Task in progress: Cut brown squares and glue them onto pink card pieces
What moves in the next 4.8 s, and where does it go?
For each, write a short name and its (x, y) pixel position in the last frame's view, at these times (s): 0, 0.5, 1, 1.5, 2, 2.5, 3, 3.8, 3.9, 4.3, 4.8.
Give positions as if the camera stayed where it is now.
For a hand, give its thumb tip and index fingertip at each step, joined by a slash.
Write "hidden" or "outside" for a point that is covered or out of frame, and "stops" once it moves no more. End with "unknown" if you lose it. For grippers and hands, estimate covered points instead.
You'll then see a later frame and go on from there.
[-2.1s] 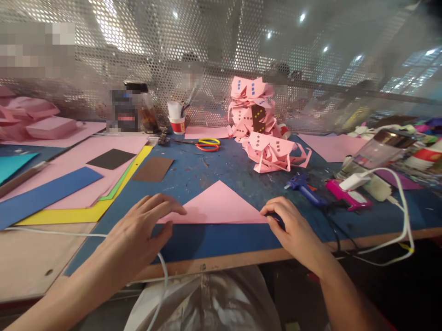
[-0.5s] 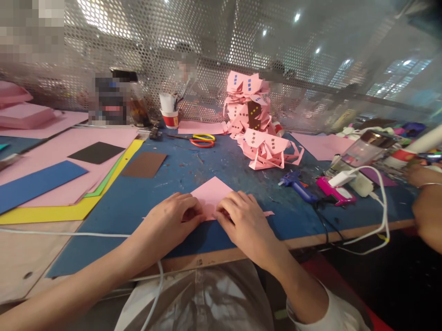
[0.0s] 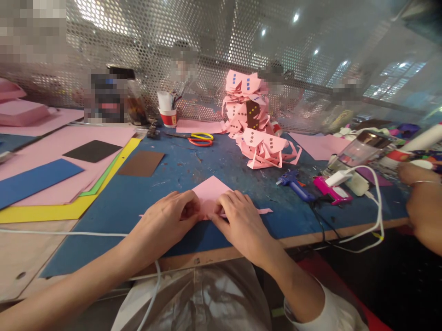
left hand: (203, 213)/(194, 213) (202, 218)/(205, 222) (192, 225)/(205, 223) (189, 224)/(205, 222) (190, 225)/(206, 221) (206, 212)/(203, 216) (198, 214)/(198, 214) (190, 216)/(190, 218) (188, 217)/(189, 218) (182, 216)/(184, 218) (154, 216)/(151, 219)
right hand: (213, 212)/(218, 213) (217, 214)/(218, 215) (230, 214)/(228, 214) (263, 213)/(258, 213) (272, 216)/(262, 212) (246, 221)/(238, 222) stops

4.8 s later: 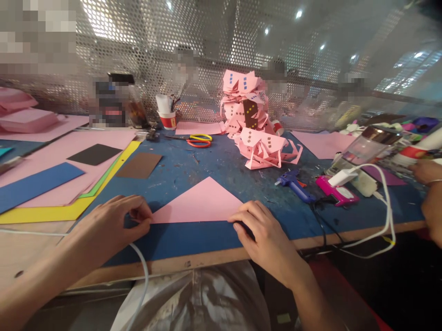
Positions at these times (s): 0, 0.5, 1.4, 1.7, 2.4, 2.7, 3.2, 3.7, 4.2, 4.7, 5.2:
pink triangular paper: (208, 202) (206, 203) (204, 199) (205, 187) (202, 181) (204, 181) (203, 179) (206, 174) stops
left hand: (147, 218)/(145, 221) (132, 218)/(131, 222) (173, 214)/(173, 220) (178, 202)/(177, 208) (179, 195)/(180, 202) (178, 193)/(185, 197) (180, 190)/(186, 194) (183, 187)/(188, 186) (186, 184)/(187, 184) (186, 182)/(182, 185) (184, 182)/(178, 186)
right hand: (241, 225)/(230, 224) (241, 225)/(231, 225) (229, 212)/(227, 213) (230, 199)/(229, 202) (217, 195)/(217, 199) (217, 193)/(219, 200) (217, 191)/(218, 197) (217, 185)/(219, 190) (219, 183)/(220, 188) (219, 185)/(226, 187) (220, 185)/(229, 186)

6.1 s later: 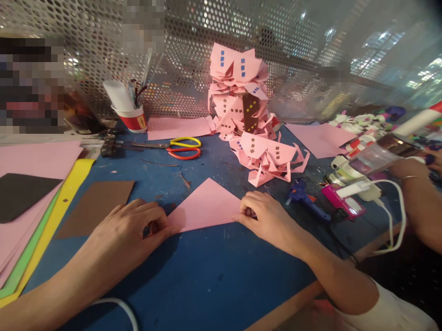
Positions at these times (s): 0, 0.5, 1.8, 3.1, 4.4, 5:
left hand: (173, 223)/(162, 230) (175, 224)/(161, 230) (172, 224)/(159, 231) (158, 229)/(163, 233) (193, 221)/(189, 227) (190, 222)/(188, 225)
right hand: (235, 216)/(247, 218) (241, 213)/(253, 216) (258, 210)/(261, 212) (261, 210)/(260, 213) (256, 210)/(255, 210) (213, 220)/(216, 221)

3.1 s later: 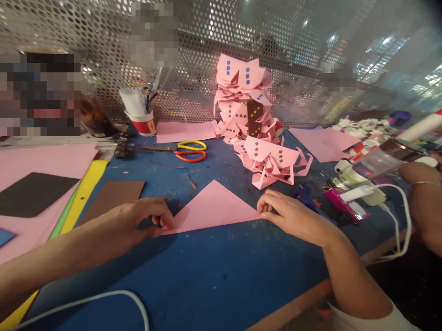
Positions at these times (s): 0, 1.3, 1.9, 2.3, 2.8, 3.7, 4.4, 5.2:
left hand: (167, 226)/(171, 231) (200, 221)/(195, 227) (196, 221)/(194, 225) (200, 223)/(208, 227) (200, 226)/(213, 229) stops
right hand: (265, 211)/(263, 215) (260, 211)/(259, 212) (219, 220)/(221, 221) (221, 219)/(220, 220) (228, 222)/(226, 221) (251, 218)/(247, 218) (266, 215)/(262, 215) (256, 213)/(249, 215)

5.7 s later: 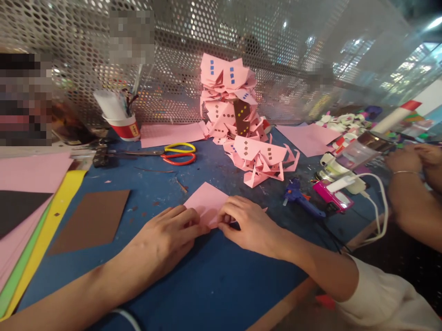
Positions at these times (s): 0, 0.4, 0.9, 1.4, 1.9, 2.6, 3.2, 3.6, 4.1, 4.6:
left hand: (194, 232)/(210, 232) (191, 234)/(203, 237) (182, 233)/(194, 239) (167, 238)/(179, 242) (179, 233)/(173, 237) (162, 236)/(161, 238) (149, 238)/(160, 238) (132, 245)/(158, 243) (170, 239)/(180, 235) (170, 240)/(180, 236)

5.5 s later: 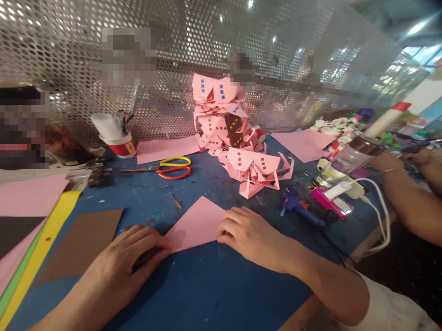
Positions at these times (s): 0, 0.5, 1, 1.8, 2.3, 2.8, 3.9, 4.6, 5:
left hand: (169, 251)/(170, 248) (169, 251)/(171, 245) (169, 250)/(170, 245) (156, 258)/(186, 247) (186, 278)/(196, 245) (187, 277)/(196, 247) (184, 273)/(197, 244) (184, 273)/(199, 243) (185, 276)/(194, 247)
right hand: (219, 238)/(223, 238) (225, 232)/(232, 235) (232, 227)/(244, 228) (248, 222)/(248, 224) (250, 221)/(248, 225) (205, 282)/(199, 243) (230, 273)/(224, 239) (239, 257)/(231, 238) (219, 264)/(213, 242)

